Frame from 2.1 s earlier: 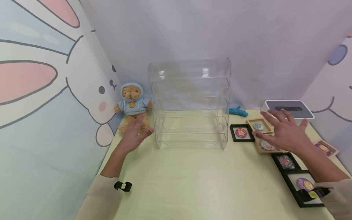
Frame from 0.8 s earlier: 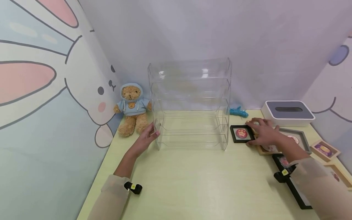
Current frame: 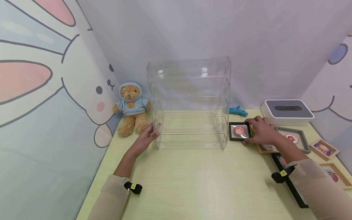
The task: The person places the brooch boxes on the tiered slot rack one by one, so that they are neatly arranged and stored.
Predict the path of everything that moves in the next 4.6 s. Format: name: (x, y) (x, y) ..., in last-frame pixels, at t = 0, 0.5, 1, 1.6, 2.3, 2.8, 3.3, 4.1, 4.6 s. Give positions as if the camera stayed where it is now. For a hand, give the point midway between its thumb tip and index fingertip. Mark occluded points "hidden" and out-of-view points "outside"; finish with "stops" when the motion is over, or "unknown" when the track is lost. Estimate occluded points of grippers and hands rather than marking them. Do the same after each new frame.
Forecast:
small black box with red paw brooch: (240, 131) (239, 131) (239, 130) (239, 131) (238, 131) (244, 119) (249, 102) (244, 73) (221, 62)
right hand: (246, 133) (245, 133) (245, 131) (247, 125) (248, 124) (256, 114) (266, 96) (259, 57) (236, 48)

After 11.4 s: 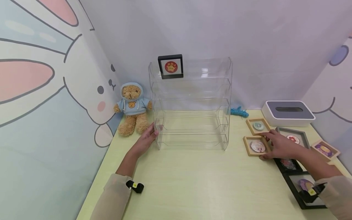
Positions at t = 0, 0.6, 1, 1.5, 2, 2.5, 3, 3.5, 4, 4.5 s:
small tan box with pale pink brooch: (257, 146) (258, 146) (259, 144) (260, 145) (258, 143) (258, 128) (258, 110) (257, 89) (233, 64) (207, 54)
right hand: (263, 148) (264, 147) (264, 145) (270, 137) (270, 135) (273, 123) (274, 106) (276, 80) (251, 53) (219, 41)

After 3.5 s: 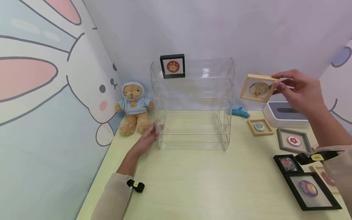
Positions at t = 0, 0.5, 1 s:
small tan box with pale pink brooch: (259, 89) (235, 64) (210, 54)
right hand: (278, 81) (253, 53) (221, 41)

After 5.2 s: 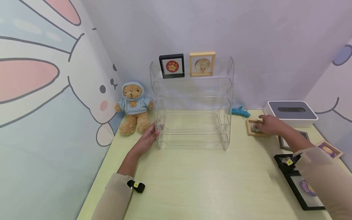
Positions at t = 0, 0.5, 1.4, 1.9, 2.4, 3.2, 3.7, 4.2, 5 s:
small tan box with green brooch: (257, 128) (257, 128) (256, 129) (254, 129) (254, 129) (255, 129) (257, 115) (261, 97) (224, 78)
right hand: (261, 121) (263, 128) (267, 131) (265, 131) (264, 128) (267, 122) (271, 110) (279, 91) (239, 67)

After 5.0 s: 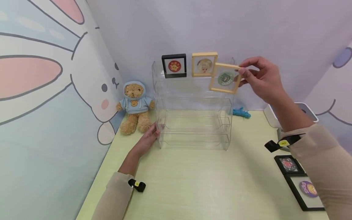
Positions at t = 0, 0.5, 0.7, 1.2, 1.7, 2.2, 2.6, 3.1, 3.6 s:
small tan box with green brooch: (226, 78) (197, 74) (189, 76) (179, 84) (176, 86) stops
right hand: (241, 68) (209, 66) (199, 69) (185, 75) (182, 79) (192, 78) (227, 84) (273, 106) (302, 136)

